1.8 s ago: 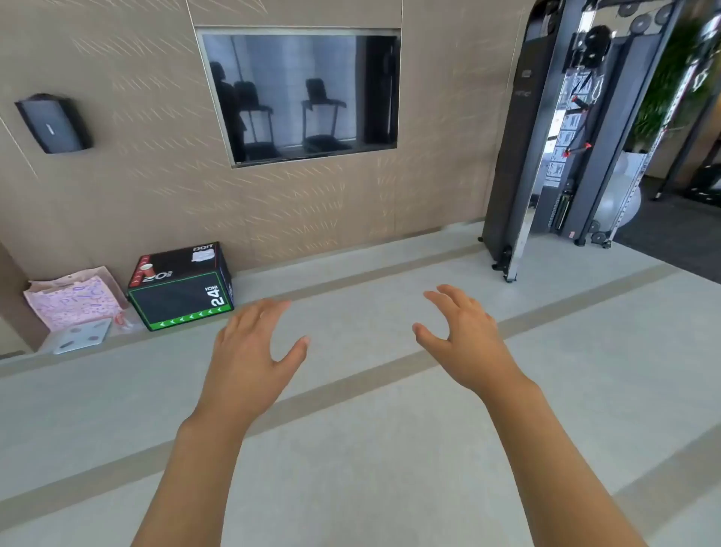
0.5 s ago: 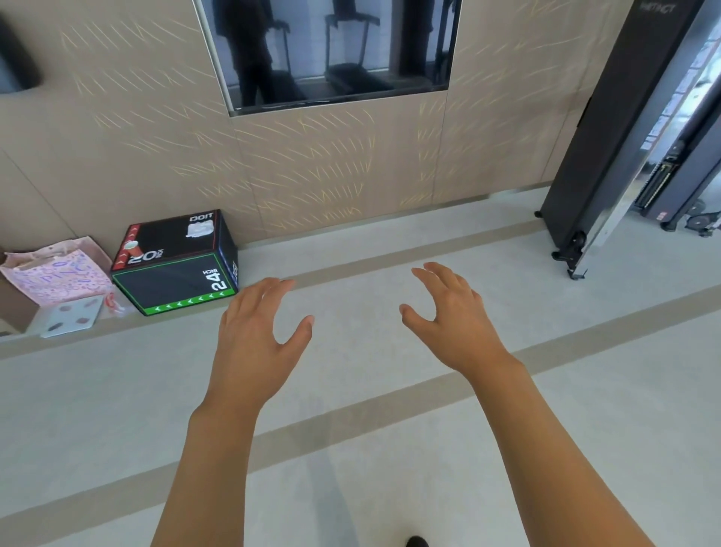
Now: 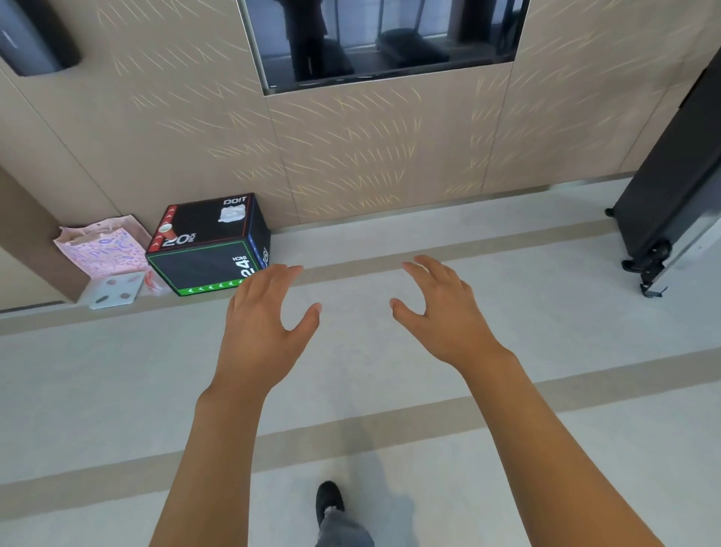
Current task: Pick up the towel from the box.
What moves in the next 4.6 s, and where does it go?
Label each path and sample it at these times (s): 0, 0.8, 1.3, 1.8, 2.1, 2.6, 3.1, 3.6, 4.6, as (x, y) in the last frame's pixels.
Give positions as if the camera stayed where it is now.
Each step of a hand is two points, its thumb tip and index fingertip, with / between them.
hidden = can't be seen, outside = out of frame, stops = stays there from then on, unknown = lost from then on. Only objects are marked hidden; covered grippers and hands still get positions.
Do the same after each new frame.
left hand: (313, 303)/(299, 267) (230, 176)/(221, 157) (228, 150)/(215, 140) (241, 122)/(227, 112) (228, 114)/(216, 108) (189, 100)/(182, 99) (188, 105)/(181, 104) (197, 121)/(189, 118) (212, 192)/(207, 191)
right hand: (395, 298)/(406, 263) (284, 162)/(295, 146) (271, 140)/(278, 126) (273, 111)/(276, 103) (258, 110)/(260, 104) (215, 100)/(218, 94) (210, 103)/(212, 99) (212, 119)/(214, 118) (220, 193)/(221, 191)

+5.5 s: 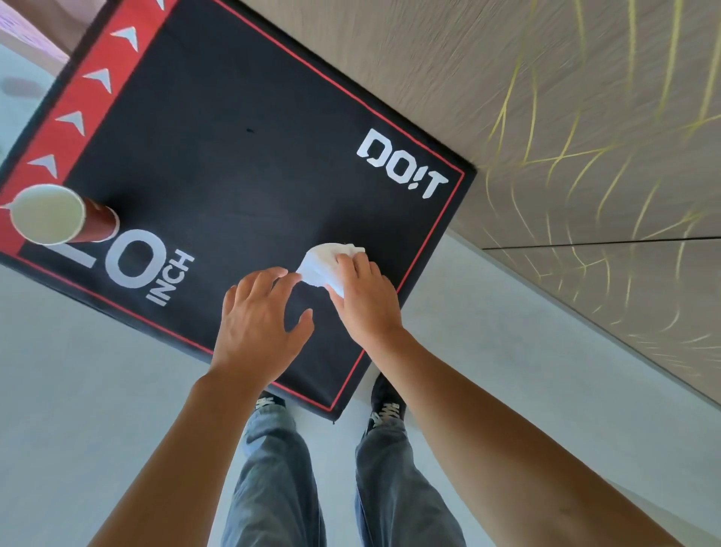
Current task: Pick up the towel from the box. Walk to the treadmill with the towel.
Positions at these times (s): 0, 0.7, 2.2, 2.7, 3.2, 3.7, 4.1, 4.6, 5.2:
white towel: (327, 264) (382, 331) hidden hidden hidden hidden hidden hidden hidden
left hand: (307, 311)/(295, 278) outside/(74, 422) unknown
right hand: (331, 287)/(346, 262) (391, 382)/(447, 372) unknown

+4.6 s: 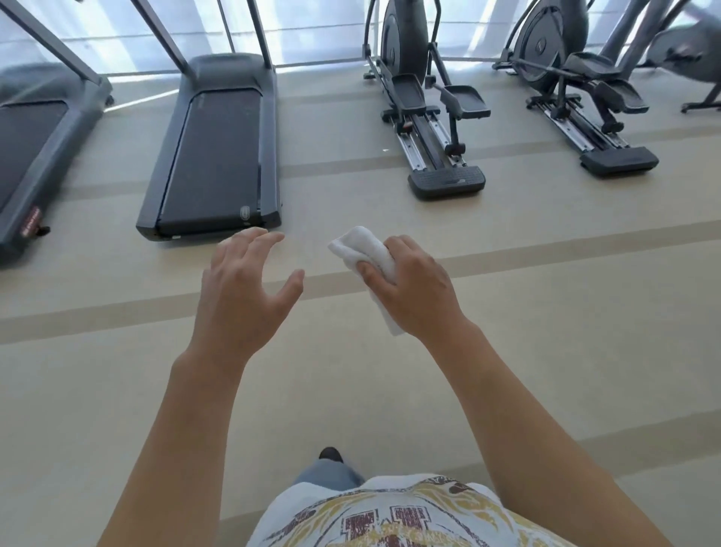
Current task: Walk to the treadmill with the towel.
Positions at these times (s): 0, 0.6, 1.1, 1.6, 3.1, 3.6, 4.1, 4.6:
white towel: (366, 254) (294, 159) (307, 75) (312, 51) outside outside outside outside
left hand: (298, 272)/(279, 238) (243, 178)/(229, 159) (274, 88)/(258, 78) (283, 57)/(270, 51) outside outside outside outside
right hand: (365, 260)/(389, 271) (293, 163)/(313, 171) (308, 76)/(323, 85) (312, 50)/(320, 55) outside outside outside outside

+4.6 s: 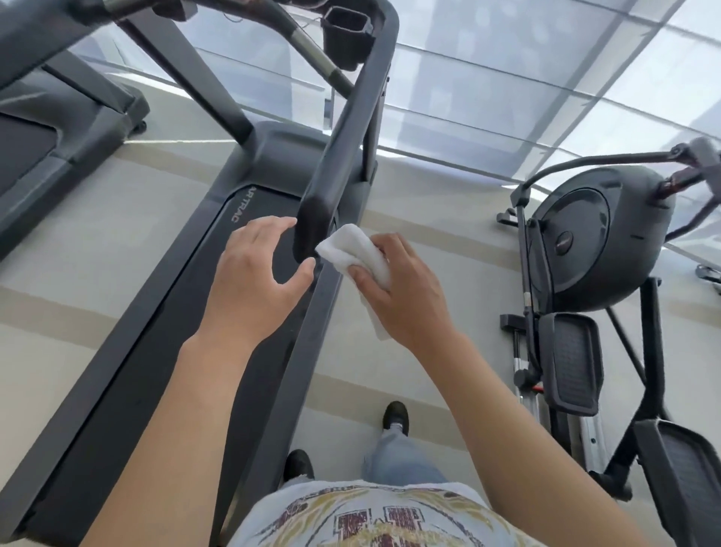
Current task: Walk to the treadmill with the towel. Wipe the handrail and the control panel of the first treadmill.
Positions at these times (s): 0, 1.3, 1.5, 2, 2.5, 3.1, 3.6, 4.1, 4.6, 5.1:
white towel: (356, 256) (325, 138) (306, 184) (302, 163) (292, 237) (292, 210) (327, 133) (319, 188) (334, 144) (310, 210)
left hand: (308, 263)/(294, 224) (341, 201)/(312, 181) (335, 219)/(310, 204) (319, 239)/(298, 224) (307, 252)/(291, 231) (281, 222)/(290, 219) (323, 171)/(310, 172) (294, 197)/(313, 208) (300, 197)/(312, 202) (266, 200)/(271, 197)
right hand: (356, 265)/(370, 251) (323, 136)/(335, 141) (301, 185)/(322, 186) (297, 162)/(317, 167) (305, 232)/(306, 226) (284, 209)/(302, 212) (318, 125)/(334, 132) (286, 181)/(309, 175) (314, 137)/(330, 141) (277, 212)/(297, 204)

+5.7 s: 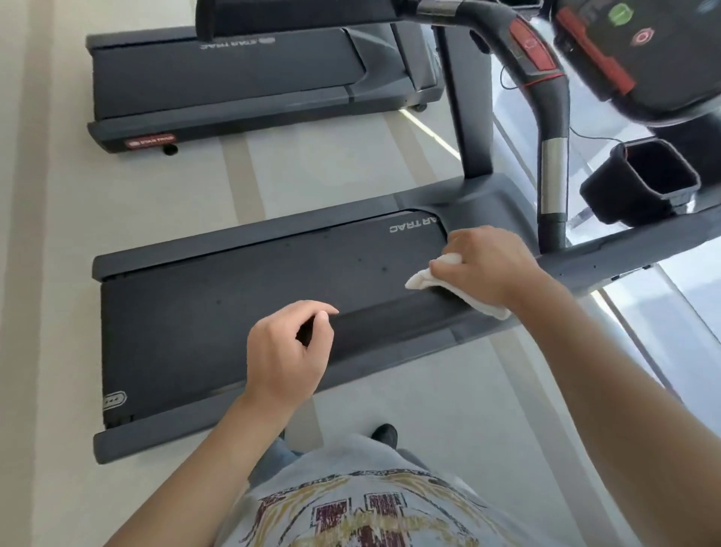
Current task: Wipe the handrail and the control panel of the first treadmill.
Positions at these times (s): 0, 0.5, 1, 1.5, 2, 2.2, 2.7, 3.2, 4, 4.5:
white towel: (451, 283) (383, 319) (443, 278) (426, 284) (393, 334) (346, 360) (453, 328) (465, 306) (438, 279) (263, 324)
left hand: (315, 310)/(335, 314) (297, 314)/(324, 312) (329, 309)/(338, 316) (348, 332)/(360, 309) (338, 331)/(364, 309) (335, 327)/(363, 308) (336, 328)/(363, 308) (334, 328)/(363, 309) (309, 317)/(337, 320) (262, 349)/(279, 372)
right hand: (436, 259)/(459, 277) (358, 290)/(392, 302) (443, 256)/(463, 278) (429, 259)/(445, 272) (399, 341)/(406, 346) (350, 364)/(355, 362) (458, 333)/(452, 340) (476, 310)/(473, 318) (437, 260)/(452, 279) (261, 319)/(287, 329)

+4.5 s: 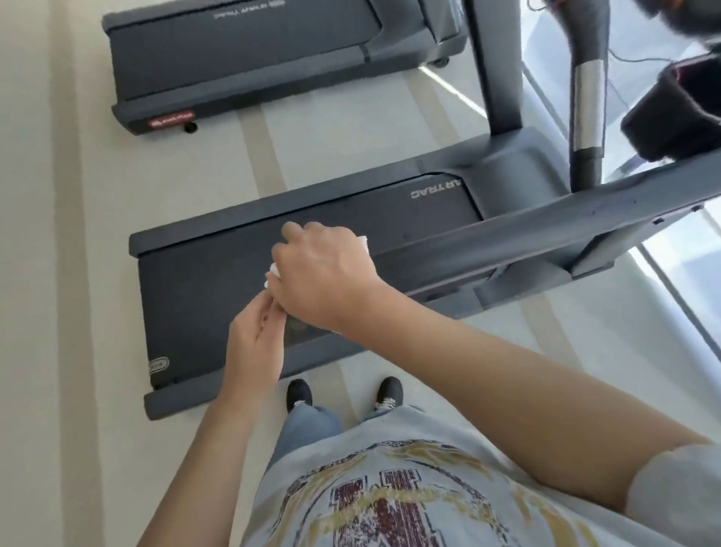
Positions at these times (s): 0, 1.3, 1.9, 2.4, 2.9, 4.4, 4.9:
white towel: (277, 271) (327, 293) (444, 246) (517, 222) (410, 248) (584, 190) (652, 167)
left hand: (279, 298)/(297, 320) (284, 235)/(287, 280) (361, 239)/(359, 269) (435, 224)/(426, 266) (366, 243)/(360, 283) (556, 198)/(528, 225) (585, 184)/(542, 221)
right hand: (276, 265)/(301, 275) (292, 252)/(320, 271) (429, 214)/(451, 227) (508, 190)/(527, 211) (404, 217)/(436, 241) (607, 168)/(611, 182) (679, 141)/(676, 165)

